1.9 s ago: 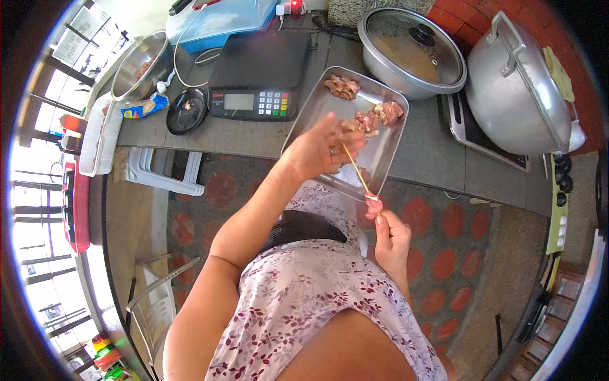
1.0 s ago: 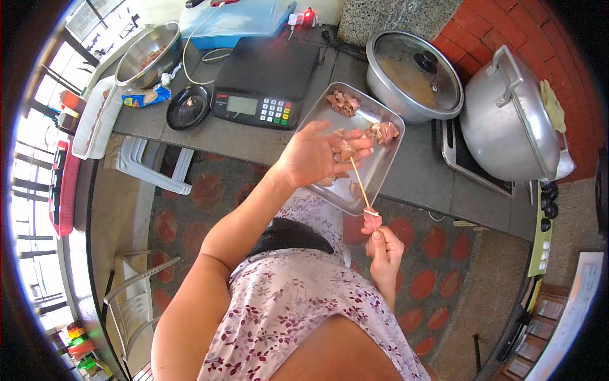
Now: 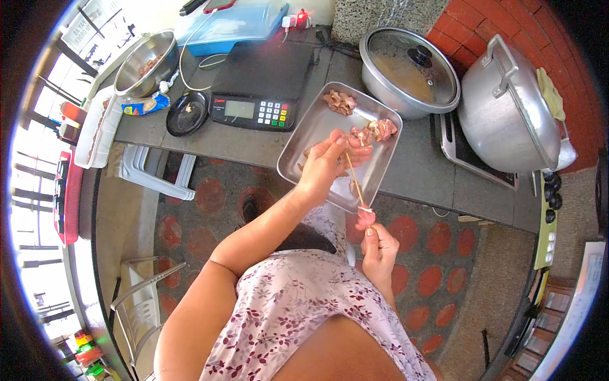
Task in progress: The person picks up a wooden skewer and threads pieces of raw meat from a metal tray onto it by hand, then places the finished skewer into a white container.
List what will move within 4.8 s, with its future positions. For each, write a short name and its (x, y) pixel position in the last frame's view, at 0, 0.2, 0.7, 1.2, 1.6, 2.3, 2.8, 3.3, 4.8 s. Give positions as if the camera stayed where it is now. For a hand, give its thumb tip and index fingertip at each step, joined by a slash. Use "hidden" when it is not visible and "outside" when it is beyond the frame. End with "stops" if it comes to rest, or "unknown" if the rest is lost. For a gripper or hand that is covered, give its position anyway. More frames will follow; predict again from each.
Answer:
wooden skewer with meat: (359, 190) (360, 190) (358, 190) (357, 189) (355, 189) (355, 159) (358, 151) (356, 148) (353, 134)
fatty raw meat piece: (341, 144) (340, 145) (338, 143) (341, 145) (338, 144) (357, 161) (360, 162) (362, 161) (358, 144)
left hand: (344, 135)/(357, 141) (331, 120)/(354, 131) (334, 125)/(351, 131) (336, 128)/(349, 137) (336, 131)/(349, 142) (358, 156)/(374, 166) (358, 160)/(373, 164) (362, 150)/(370, 156) (360, 131)/(360, 147)
right hand: (369, 227)/(360, 228) (371, 227)/(363, 228) (369, 227)/(360, 229) (370, 224)/(360, 225) (367, 224)/(356, 227) (372, 202)/(357, 209) (371, 190)/(364, 208) (369, 191)/(355, 194) (363, 173)/(357, 176)

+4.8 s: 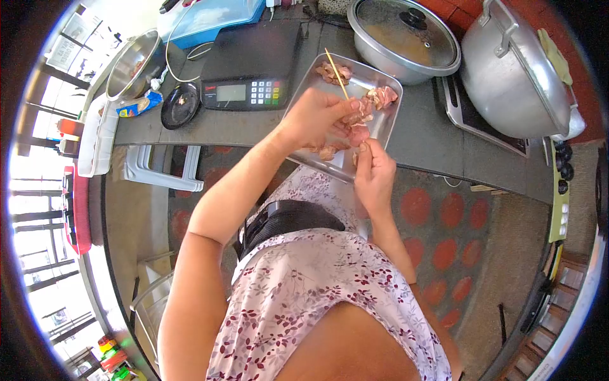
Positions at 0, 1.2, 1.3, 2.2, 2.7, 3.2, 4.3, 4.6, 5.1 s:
wooden skewer with meat: (348, 103) (413, 147) (411, 149) (360, 157) (358, 157) stops
fatty raw meat piece: (354, 112) (414, 158) (411, 160) (366, 168) (363, 165) stops
raw meat piece: hidden hidden (321, 143) (330, 107) stops
left hand: (355, 99)/(357, 116) (329, 144)/(328, 136) (326, 135)/(327, 140) (323, 91)/(330, 104) (324, 98)/(335, 100) (325, 95)/(340, 97) (315, 94)/(331, 97) (316, 96)/(329, 99) (324, 97)/(335, 101)
right hand: (363, 143)/(357, 147) (418, 187)/(406, 183) (417, 187)/(404, 187) (382, 196)/(372, 202) (380, 195)/(368, 201) (378, 198)/(370, 203) (380, 196)/(368, 203) (378, 196)/(367, 201) (374, 197)/(363, 200)

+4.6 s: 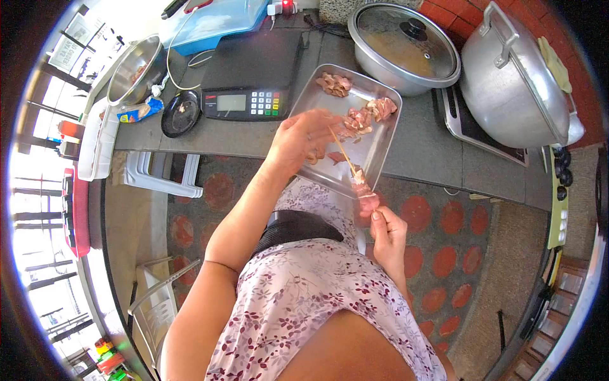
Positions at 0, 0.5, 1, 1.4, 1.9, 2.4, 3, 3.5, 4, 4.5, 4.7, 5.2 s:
left hand: (316, 109)/(329, 111) (324, 110)/(334, 114) (323, 112)/(335, 118) (319, 107)/(331, 109) (320, 107)/(331, 112) (324, 109)/(330, 113) (313, 105)/(334, 109) (319, 106)/(336, 109) (322, 109)/(339, 115) (314, 100)/(340, 102) (319, 102)/(339, 103) (320, 106)/(337, 107)

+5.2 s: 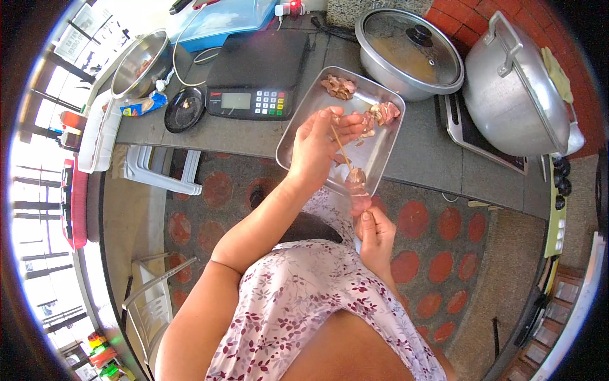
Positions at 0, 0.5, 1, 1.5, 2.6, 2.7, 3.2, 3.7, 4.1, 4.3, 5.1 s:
wooden skewer with meat: (351, 170) (350, 170) (353, 167) (351, 168) (357, 149) (357, 148) (361, 134) (398, 154) (391, 167) (376, 171) (362, 173)
raw meat piece: (333, 119) (335, 119) (338, 116) (337, 121) (358, 148) (358, 149) (363, 133) (398, 151) (392, 166) (377, 170) (363, 175)
raw meat piece: (340, 159) (340, 159) (340, 159) hidden hidden hidden hidden (343, 159) (350, 138) (348, 129) (342, 126)
left hand: (326, 107)/(342, 109) (344, 127)/(359, 132) (326, 100)/(348, 103) (330, 108)/(343, 112) (351, 132)/(372, 142) (358, 133)/(372, 143) (367, 128)/(378, 133) (346, 153)/(341, 150) (348, 143)/(344, 139) (346, 122)/(341, 129) (336, 116)/(345, 117)
right hand: (366, 209)/(359, 225) (362, 210)/(349, 218) (366, 209)/(353, 213) (365, 210)/(352, 218) (372, 192)/(358, 197) (371, 191)/(356, 196) (376, 177)/(360, 183) (411, 193)/(397, 195) (404, 208)/(390, 211) (396, 212)/(382, 217) (383, 217)/(372, 222)

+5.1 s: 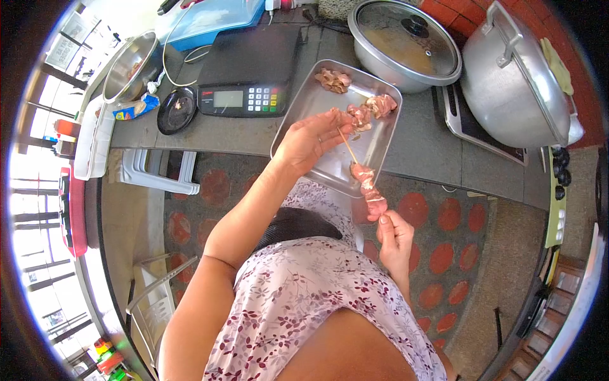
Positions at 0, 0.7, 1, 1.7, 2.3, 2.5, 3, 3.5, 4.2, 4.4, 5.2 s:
wooden skewer with meat: (360, 170) (358, 168) (358, 166) (358, 165) (359, 158) (358, 158) (362, 157) (393, 154) (361, 163) stops
raw meat piece: (338, 121) (342, 125) (341, 124) (342, 126) (355, 146) (355, 147) (358, 145) (392, 149) (358, 157) stops
raw meat piece: hidden hidden hidden hidden hidden hidden hidden (355, 170) (343, 119) stops
left hand: (331, 111)/(341, 112) (340, 117)/(347, 117) (333, 115)/(348, 120) (344, 124)/(358, 130) (344, 126)/(362, 131) (347, 127)/(363, 132) (363, 140)/(371, 138) (360, 169)/(361, 165) (334, 107)/(344, 111) (335, 107)/(348, 112) (333, 110)/(351, 115)
right hand: (383, 214)/(372, 219) (377, 212)/(364, 219) (377, 210)/(364, 217) (376, 207)/(362, 215) (376, 199)/(362, 206) (376, 199)/(362, 207) (377, 199)/(363, 204) (407, 203)/(392, 205) (386, 207)/(374, 211) (384, 206)/(373, 211) (381, 209)/(371, 213)

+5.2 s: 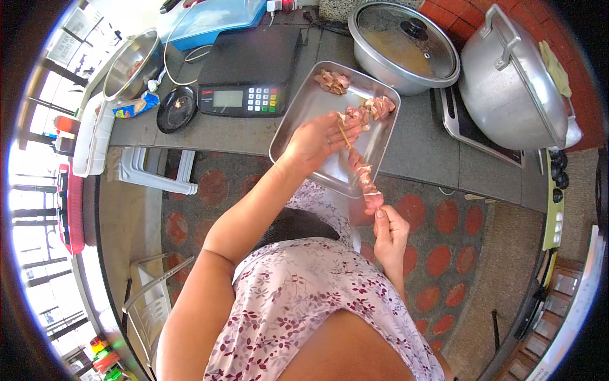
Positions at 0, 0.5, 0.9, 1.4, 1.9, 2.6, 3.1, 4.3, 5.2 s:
wooden skewer with meat: (359, 165) (358, 166) (359, 165) (360, 164) (358, 162) (360, 155) (385, 151) (397, 164) (391, 171)
raw meat piece: (342, 119) (341, 119) (344, 120) (345, 122) (344, 122) (355, 137) (380, 129) (393, 143) (387, 152)
left hand: (332, 111)/(349, 116) (330, 109)/(348, 115) (337, 113)/(347, 117) (335, 113)/(352, 121) (338, 108)/(348, 121) (357, 135)/(362, 129) (311, 144)/(315, 142) (339, 153)/(344, 144) (348, 154)/(341, 146)
right hand: (379, 209)/(369, 213) (378, 209)/(368, 215) (379, 207)/(365, 212) (379, 206)/(366, 212) (375, 206)/(363, 213) (378, 197)/(363, 203) (401, 197)/(384, 201) (411, 208)/(396, 211) (409, 214)/(393, 218)

